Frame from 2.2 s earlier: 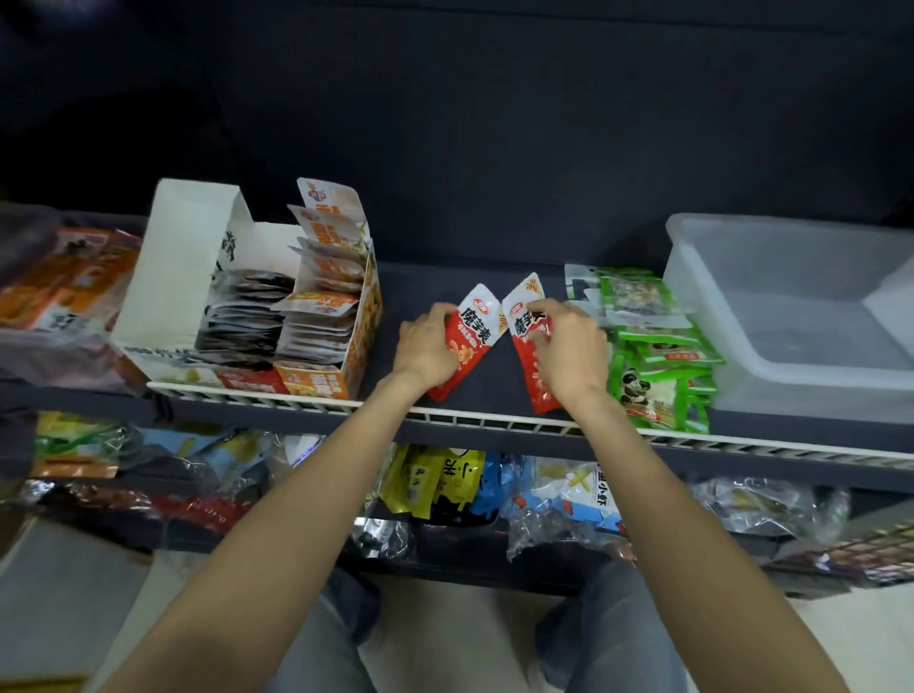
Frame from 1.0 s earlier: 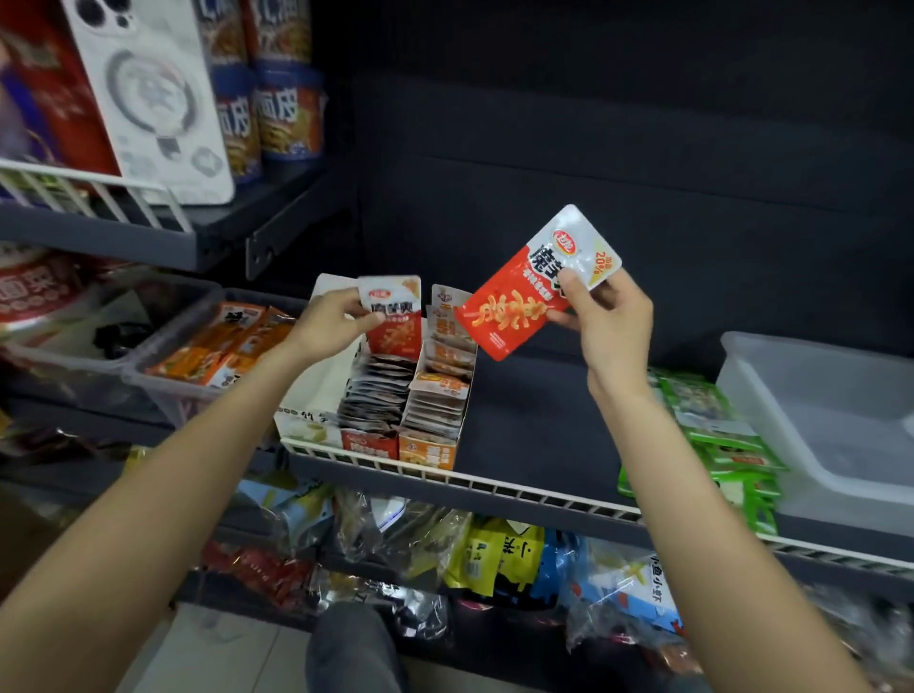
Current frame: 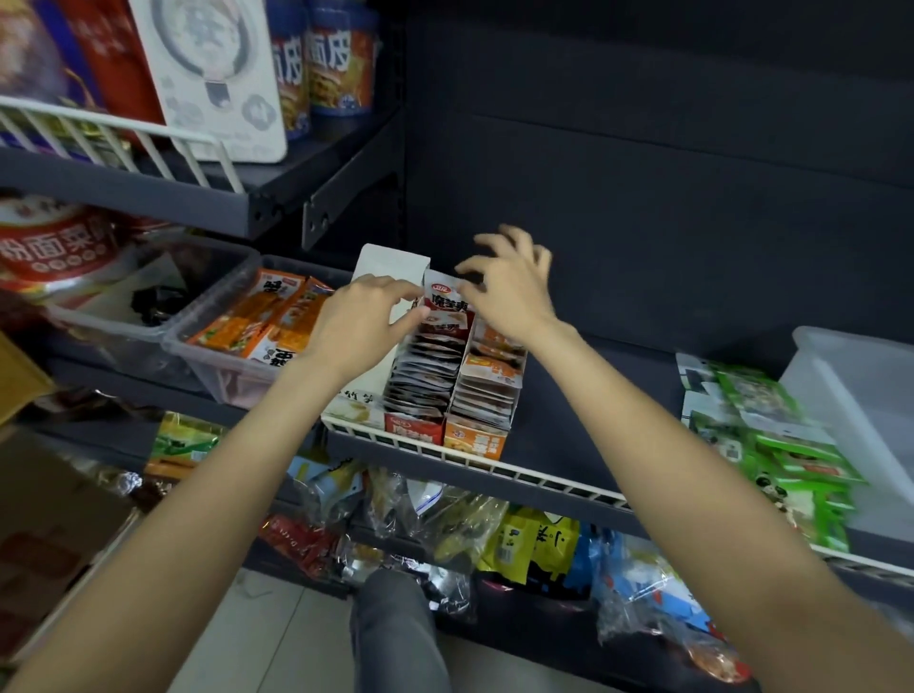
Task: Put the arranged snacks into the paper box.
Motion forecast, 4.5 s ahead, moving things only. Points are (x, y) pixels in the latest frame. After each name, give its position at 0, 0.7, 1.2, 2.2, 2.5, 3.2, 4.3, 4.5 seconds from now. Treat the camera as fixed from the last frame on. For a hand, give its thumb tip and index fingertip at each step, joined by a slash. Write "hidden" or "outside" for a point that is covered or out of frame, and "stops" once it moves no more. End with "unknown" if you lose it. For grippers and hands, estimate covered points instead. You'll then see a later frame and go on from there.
green panda snack packet: (460, 343) (597, 414) (655, 403) hidden hidden hidden hidden hidden
green panda snack packet: hidden (743, 468) (704, 440) (649, 402) (629, 407) (432, 326) (344, 379) (344, 379)
green panda snack packet: hidden hidden hidden (745, 452) (687, 462) (614, 384) (376, 317) (350, 340)
left hand: (424, 303)/(420, 287) (736, 478)/(703, 423) (714, 493)/(685, 434) (622, 421)/(619, 404) (619, 428)/(618, 400) (429, 343)/(426, 344) (316, 371)/(319, 366) (312, 360)/(316, 361)
right hand: (460, 279)/(457, 272) (819, 490)/(809, 455) (740, 458)/(748, 418) (794, 496)/(780, 463) (741, 487)/(730, 461) (647, 388)/(656, 383) (421, 291)/(404, 296) (368, 315)/(349, 320)

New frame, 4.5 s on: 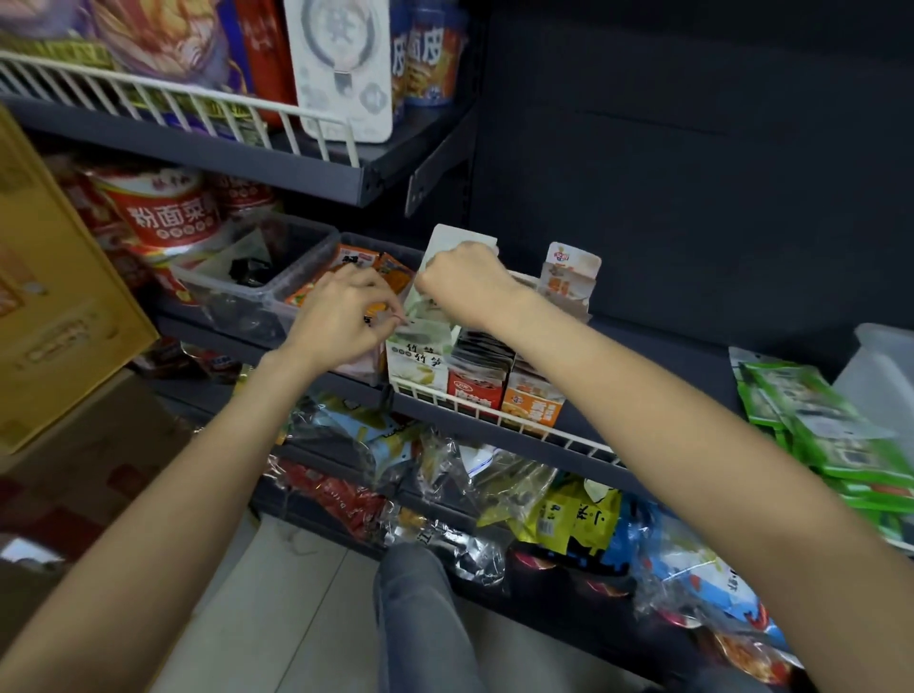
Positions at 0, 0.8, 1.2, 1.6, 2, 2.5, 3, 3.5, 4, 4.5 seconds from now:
green panda snack packet: (428, 304) (420, 314) (429, 327) (438, 340) hidden hidden hidden hidden hidden hidden
green panda snack packet: hidden hidden hidden hidden (780, 391) (750, 391) (717, 421) (680, 371) (670, 237) (469, 269)
green panda snack packet: hidden hidden hidden hidden hidden hidden hidden (839, 424) (722, 367) (649, 292)
left hand: (396, 319)/(397, 322) (393, 332)/(398, 329) (473, 347)/(488, 340) (762, 444)/(757, 410) (765, 416)/(734, 387) (720, 408)/(724, 402) (734, 471)/(693, 408) (667, 368)/(662, 364) (646, 270)/(656, 273) (447, 285)/(442, 284)
right hand: (447, 282)/(428, 287) (411, 290)/(417, 291) (585, 367)/(565, 348) (847, 481)/(830, 452) (794, 447)/(809, 415) (804, 449)/(828, 426) (801, 469)/(823, 427) (871, 421)/(856, 426) (750, 368)/(742, 360) (699, 275)/(702, 275)

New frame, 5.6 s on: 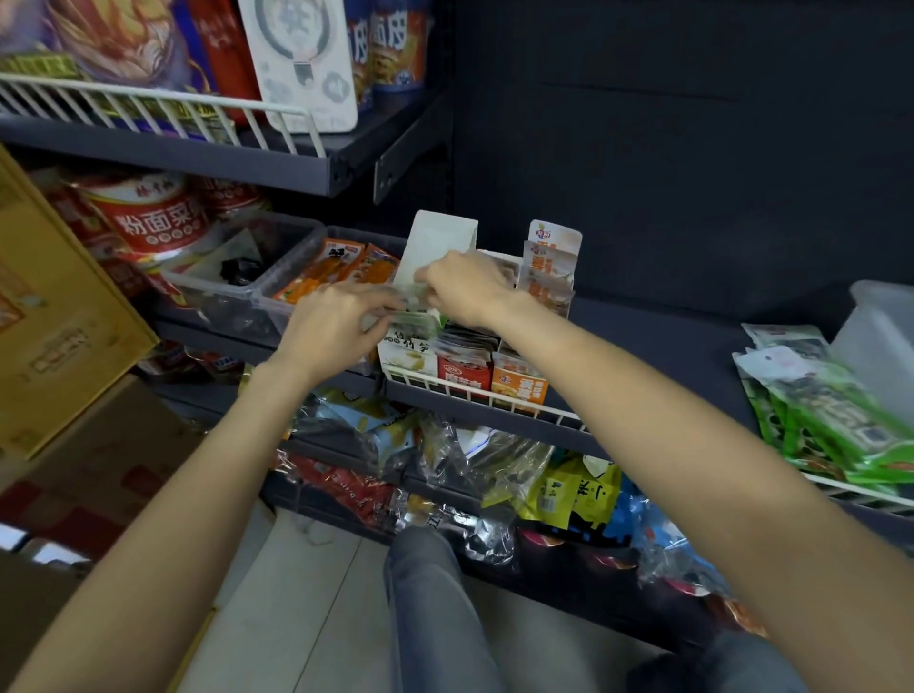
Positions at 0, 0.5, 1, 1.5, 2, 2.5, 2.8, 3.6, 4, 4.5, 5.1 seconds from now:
green panda snack packet: hidden hidden (830, 378) (849, 379) (857, 314) (630, 340) (704, 276) (416, 245) hidden hidden hidden
green panda snack packet: hidden hidden (803, 383) (825, 385) (794, 360) (624, 342) (604, 315) (350, 323) (384, 324) (498, 189) (426, 288)
green panda snack packet: hidden hidden (779, 390) (792, 388) (722, 347) (616, 341) (579, 274) (320, 308) (350, 304) (300, 305) (347, 178)
left hand: (388, 315)/(399, 304) (655, 335)/(659, 340) (812, 426)/(768, 402) (836, 420)/(802, 402) (716, 354)/(704, 333) (636, 350)/(634, 329) (607, 305)/(567, 276) (339, 321)/(326, 310) (376, 308)/(348, 292) (321, 315)/(310, 297) (365, 228)/(338, 226)
right hand: (432, 285)/(421, 281) (702, 338)/(687, 330) (819, 422)/(852, 396) (865, 413)/(867, 391) (828, 369)/(855, 344) (645, 361)/(637, 333) (717, 314)/(712, 299) (426, 269)/(426, 262) (393, 322)/(420, 305) (491, 218)/(498, 216) (428, 281)/(445, 278)

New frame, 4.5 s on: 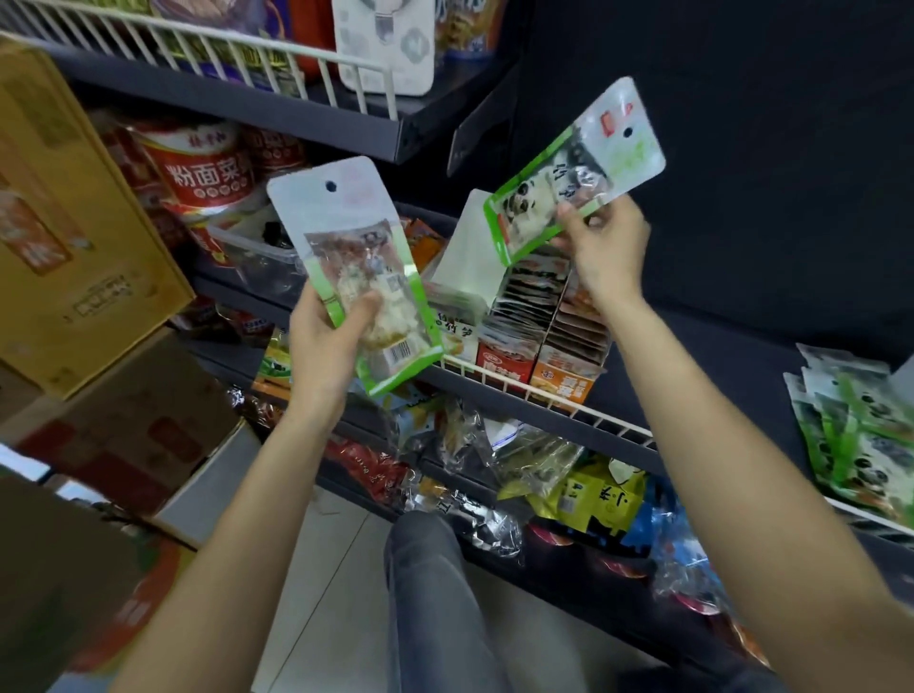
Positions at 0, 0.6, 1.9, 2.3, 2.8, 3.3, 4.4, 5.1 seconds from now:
green panda snack packet: (574, 173) (478, 271) hidden hidden hidden hidden hidden hidden
green panda snack packet: (357, 276) (431, 143) (458, 258) (458, 293) hidden hidden hidden hidden
green panda snack packet: hidden hidden hidden hidden hidden (843, 421) (750, 418) (510, 228)
green panda snack packet: hidden hidden hidden hidden hidden hidden (849, 434) (820, 299)
left hand: (377, 288)/(368, 268) (442, 200)/(413, 195) (455, 321)/(462, 297) (434, 300)/(450, 289) (663, 342)/(680, 327) (865, 455)/(830, 425) (757, 418)/(722, 401) (517, 225)/(508, 224)
right hand: (561, 204)/(569, 202) (482, 264)/(499, 263) (481, 248)/(462, 240) (468, 280)/(467, 277) (734, 363)/(711, 345) (877, 476)/(873, 457) (841, 464)/(875, 402) (803, 313)/(855, 290)

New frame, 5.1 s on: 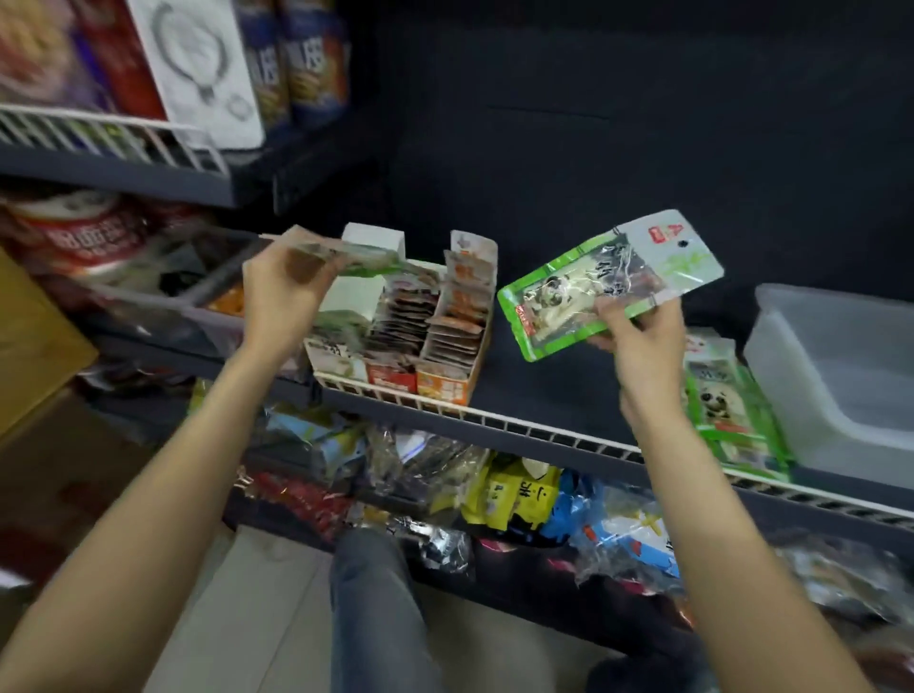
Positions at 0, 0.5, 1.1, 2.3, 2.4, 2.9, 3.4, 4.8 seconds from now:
green panda snack packet: (340, 254) (314, 281) (324, 320) hidden hidden hidden hidden hidden
green panda snack packet: (607, 284) (436, 207) (336, 263) hidden hidden hidden hidden hidden
green panda snack packet: hidden (645, 381) (645, 381) (680, 382) (681, 381) (638, 372) (608, 361) (349, 225)
green panda snack packet: (718, 397) (718, 397) (718, 397) (715, 381) (718, 380) (718, 402) (735, 371) (480, 218)
left hand: (346, 251)/(336, 251) (303, 277)/(295, 295) (319, 322)/(331, 314) (688, 412)/(653, 368) (700, 418)/(670, 369) (620, 394)/(609, 323) (587, 352)/(590, 335) (354, 239)/(366, 221)
right hand: (599, 297)/(628, 273) (442, 226)/(448, 211) (349, 266)/(350, 243) (715, 396)/(718, 378) (710, 395)/(712, 380) (712, 428)/(744, 372) (736, 388)/(748, 373) (470, 247)/(490, 232)

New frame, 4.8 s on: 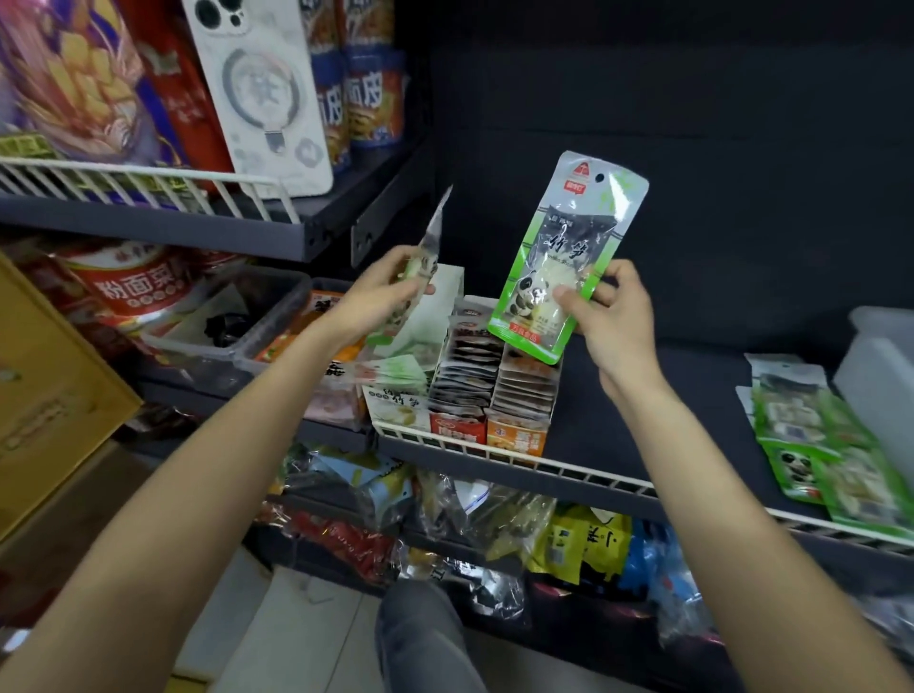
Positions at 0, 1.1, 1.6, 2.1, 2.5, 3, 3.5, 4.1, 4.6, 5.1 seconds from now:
green panda snack packet: (417, 269) (419, 325) (392, 372) hidden hidden hidden hidden hidden hidden hidden
green panda snack packet: (567, 257) (525, 221) (402, 274) (402, 353) hidden hidden hidden hidden hidden hidden
green panda snack packet: (790, 404) (790, 404) (790, 404) (790, 404) (790, 404) (815, 405) (732, 409) (716, 391) (549, 317) (430, 317)
green panda snack packet: (861, 479) (861, 479) (861, 479) (861, 479) (861, 479) (861, 451) (854, 456) (851, 414) (710, 342) (595, 282)
left hand: (420, 282)/(432, 261) (406, 335)/(416, 324) (401, 394)/(394, 355) (378, 400)/(397, 357) (582, 385)/(587, 360) (820, 437)/(784, 393) (769, 450)/(720, 398) (689, 405)/(684, 386) (524, 308)/(530, 297) (405, 318)/(409, 319)
right hand: (556, 289)/(580, 272) (501, 258)/(514, 239) (414, 308)/(418, 297) (433, 349)/(410, 342) (672, 393)/(641, 381) (820, 484)/(846, 456) (794, 475)/(838, 454) (873, 431)/(867, 415) (715, 341)/(716, 318) (595, 294)/(605, 277)

